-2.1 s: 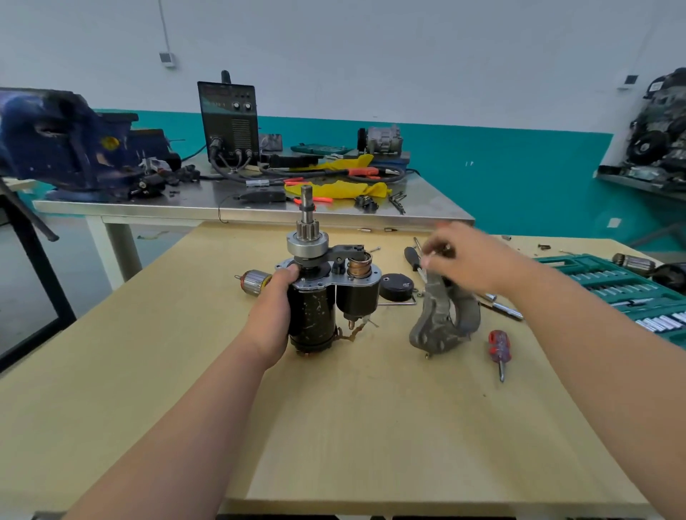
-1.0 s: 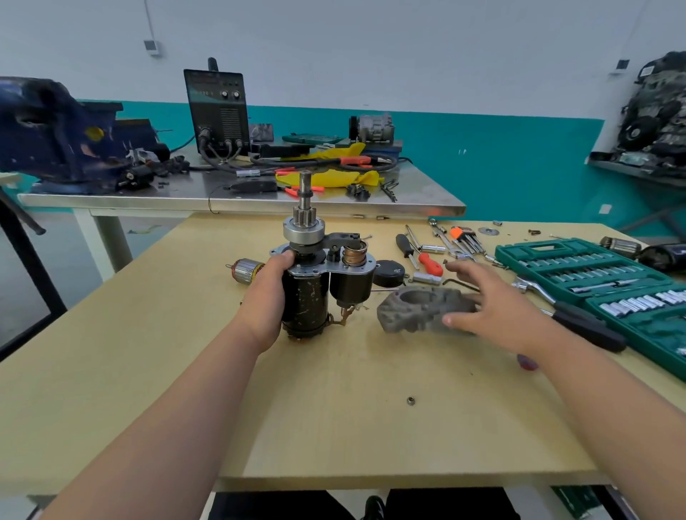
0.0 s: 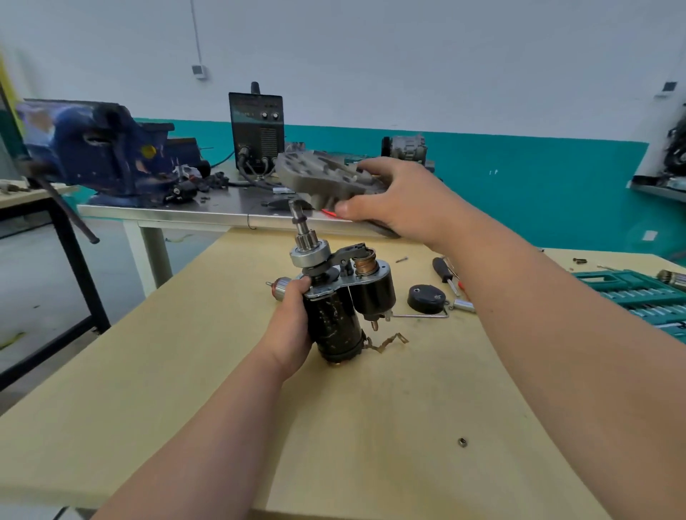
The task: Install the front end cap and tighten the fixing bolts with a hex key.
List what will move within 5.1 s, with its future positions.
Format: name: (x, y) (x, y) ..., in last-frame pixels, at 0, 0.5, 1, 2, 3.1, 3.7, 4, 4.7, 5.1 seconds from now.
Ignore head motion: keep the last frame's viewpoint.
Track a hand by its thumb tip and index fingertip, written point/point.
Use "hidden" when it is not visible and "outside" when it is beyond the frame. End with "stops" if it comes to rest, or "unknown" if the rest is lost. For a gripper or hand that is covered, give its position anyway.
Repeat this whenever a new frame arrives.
black starter motor body: (340, 308) (347, 310) (352, 312) (354, 325) (296, 293) (371, 329) (358, 327) (345, 324) (350, 328)
gray metal front end cap: (330, 181) (331, 227) (328, 260) (335, 268) (267, 241) (363, 279) (344, 277) (323, 271) (327, 273)
metal fixing bolt: hidden hidden hidden hidden (379, 303) (400, 263) (363, 261) (336, 254) (327, 250)
left hand: (309, 277)/(334, 278) (319, 279)/(352, 280) (367, 324)/(365, 294) (366, 300)/(348, 266) (292, 268)/(279, 245) (385, 312)/(345, 266) (372, 304)/(343, 265) (357, 299)/(321, 267) (359, 302)/(329, 269)
right hand: (332, 205)/(351, 162) (335, 248)/(345, 188) (338, 275)/(334, 215) (347, 286)/(343, 224) (381, 303)/(388, 308) (405, 249)/(394, 256) (370, 241)/(351, 245) (337, 239)/(319, 232) (328, 244)/(311, 247)

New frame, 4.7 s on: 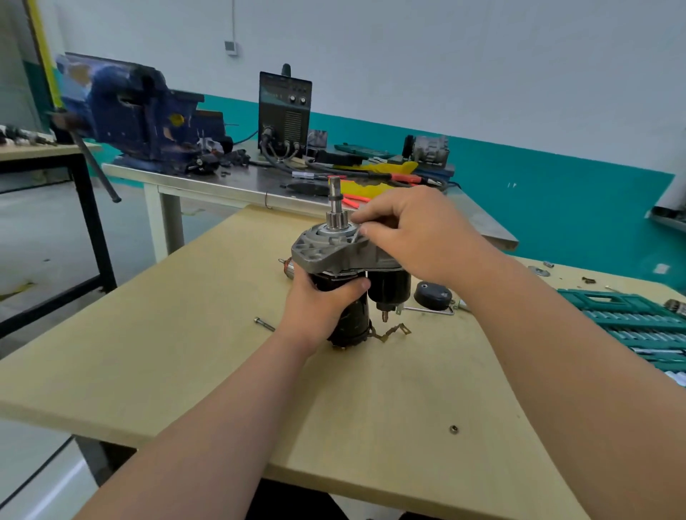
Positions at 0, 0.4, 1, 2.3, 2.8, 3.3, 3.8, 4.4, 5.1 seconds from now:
black starter motor body: (354, 306) (358, 310) (365, 312) (350, 299) (271, 274) (359, 314) (405, 315) (428, 327) (416, 326)
gray metal front end cap: (339, 252) (342, 254) (354, 255) (334, 249) (228, 220) (352, 261) (398, 266) (422, 280) (400, 274)
metal fixing bolt: (356, 235) (348, 230) (373, 253) hidden hidden hidden hidden hidden hidden
black L-shaped hex key: (525, 328) (525, 328) (525, 328) (525, 328) (508, 324) (493, 320) (509, 309) (466, 225) (444, 211)
left hand: (369, 281)/(337, 249) (371, 285)/(344, 251) (381, 289)/(349, 252) (331, 263)/(320, 247) (224, 239)/(223, 234) (344, 274)/(348, 250) (397, 276)/(404, 245) (423, 295)/(443, 267) (419, 292)/(390, 259)
right hand: (359, 220)/(342, 211) (350, 224)/(332, 225) (377, 243)/(365, 247) (441, 321)/(434, 301) (468, 291)/(463, 292) (519, 325)/(512, 326) (519, 314)/(516, 320) (465, 215)/(453, 212) (426, 209)/(434, 218)

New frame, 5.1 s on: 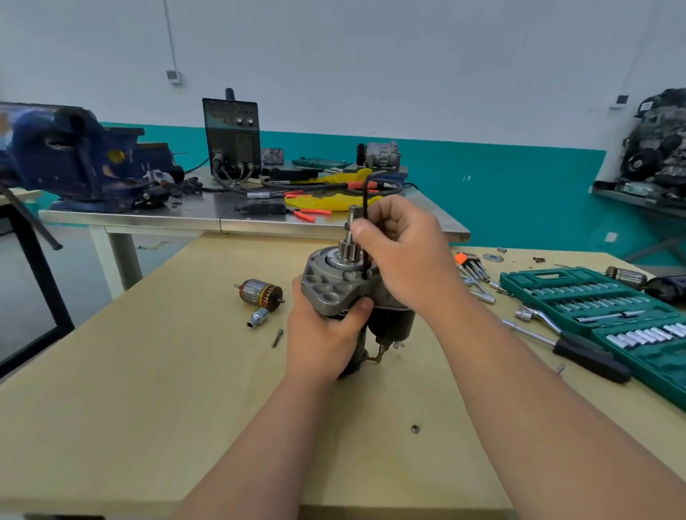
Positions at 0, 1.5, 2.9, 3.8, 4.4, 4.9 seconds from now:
black starter motor body: (367, 332) (358, 327) (344, 331) (326, 331) (355, 338) (384, 343)
gray metal front end cap: (345, 283) (338, 278) (308, 282) (298, 283) (343, 289) (372, 295)
black L-shaped hex key: (366, 220) (353, 222) (344, 225) (295, 221) (337, 223) (462, 276)
left hand: (363, 299)/(336, 270) (350, 291)/(329, 268) (330, 294)/(310, 269) (309, 290)/(308, 275) (358, 304)/(324, 268) (389, 321)/(353, 268)
right hand: (350, 219)/(360, 227) (339, 243)/(334, 247) (314, 243)/(323, 255) (285, 240)/(305, 249) (326, 248)/(358, 262) (414, 294)/(410, 293)

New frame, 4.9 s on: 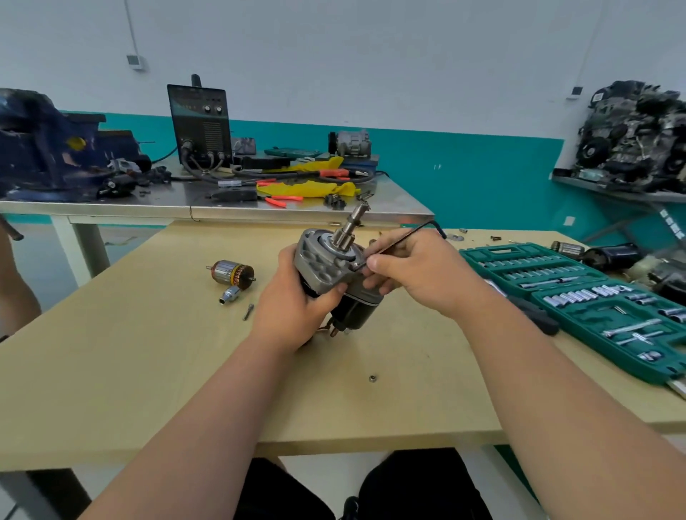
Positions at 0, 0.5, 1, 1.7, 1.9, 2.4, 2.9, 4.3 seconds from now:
black starter motor body: (343, 306) (356, 315) (364, 318) (364, 320) (367, 315) (364, 316) (363, 317) (294, 281)
gray metal front end cap: (331, 264) (349, 273) (353, 274) (354, 276) (353, 272) (355, 273) (358, 277) (285, 239)
black L-shaped hex key: (402, 238) (391, 231) (418, 252) (415, 258) (422, 259) (422, 252) (413, 264) (395, 299)
left hand: (345, 285)/(314, 242) (370, 302)/(330, 249) (375, 307)/(338, 250) (377, 304)/(336, 254) (373, 300)/(333, 254) (366, 294)/(331, 253) (366, 295)/(331, 256) (294, 249)/(277, 231)
right hand: (367, 260)/(362, 258) (370, 257)/(383, 272) (383, 264)/(390, 287) (382, 265)/(391, 294) (383, 264)/(385, 288) (395, 246)/(419, 216) (423, 219)/(415, 255) (383, 298)/(393, 316)

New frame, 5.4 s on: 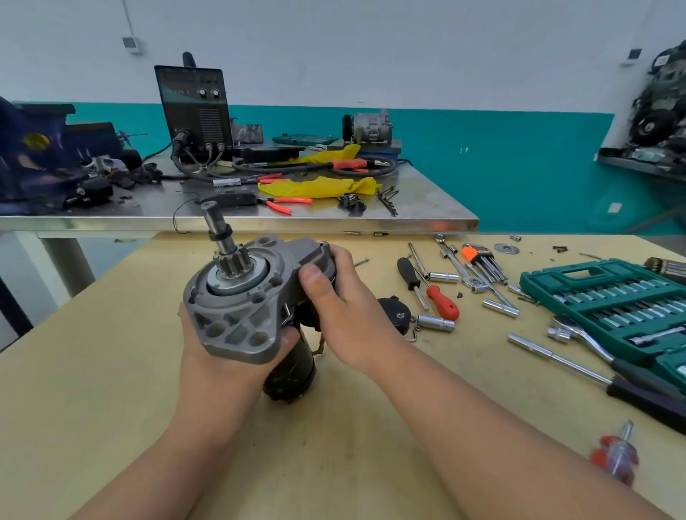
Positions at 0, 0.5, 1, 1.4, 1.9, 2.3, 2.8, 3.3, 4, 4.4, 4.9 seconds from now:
black starter motor body: (285, 359) (287, 355) (289, 356) (291, 363) (295, 358) (292, 360) (290, 368) (287, 374) (288, 370) (283, 373) (281, 375)
gray metal front end cap: (250, 297) (280, 295) (297, 295) (315, 288) (304, 282) (308, 289) (289, 294) (289, 299) (281, 297) (274, 298) (265, 299)
metal fixing bolt: (229, 398) (229, 398) (229, 398) (229, 398) (244, 419) (260, 443) (306, 291) (320, 281) (306, 261) (294, 261) (292, 277)
left hand: (311, 328)/(250, 280) (337, 338)/(244, 286) (247, 260)/(278, 253) (277, 284)/(273, 239) (267, 278)/(254, 238) (250, 277)/(259, 244) (263, 275)/(245, 250) (279, 311)/(253, 252) (294, 331)/(234, 277) (284, 337)/(226, 276) (284, 340)/(223, 280)
right hand: (298, 265)/(304, 246) (276, 278)/(281, 229) (309, 274)/(289, 240) (378, 305)/(380, 321) (228, 392)/(213, 370) (272, 432)/(256, 448) (312, 276)/(280, 278) (313, 278)/(304, 280) (306, 258)/(302, 263) (291, 252)/(282, 258) (286, 266)/(266, 270)

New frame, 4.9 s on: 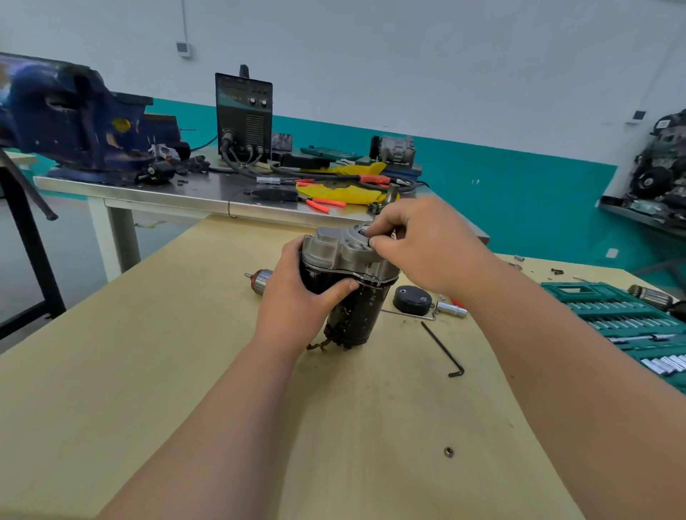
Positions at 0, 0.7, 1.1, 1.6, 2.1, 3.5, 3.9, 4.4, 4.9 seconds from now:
black starter motor body: (353, 309) (353, 308) (350, 307) (359, 316) (361, 321) (384, 295) (388, 296) stops
gray metal front end cap: (347, 254) (346, 252) (345, 252) (352, 253) (359, 262) (383, 248) (394, 248) stops
black L-shaped hex key: (443, 348) (443, 348) (443, 348) (443, 348) (443, 348) (443, 348) (445, 340) (478, 196) (432, 194)
left hand: (358, 284)/(319, 238) (357, 288)/(316, 240) (352, 282)/(300, 228) (341, 259)/(319, 244) (329, 255)/(322, 243) (356, 226)/(365, 228) (368, 227)/(376, 226) (373, 228)/(379, 226) (376, 227)/(380, 227)
right hand: (368, 231)/(355, 232) (366, 251)/(353, 238) (372, 220)/(369, 209) (377, 231)/(374, 237) (370, 284)/(370, 254) (397, 285)/(414, 216) (441, 335)/(449, 342) (444, 214)/(439, 208) (410, 206)/(407, 201)

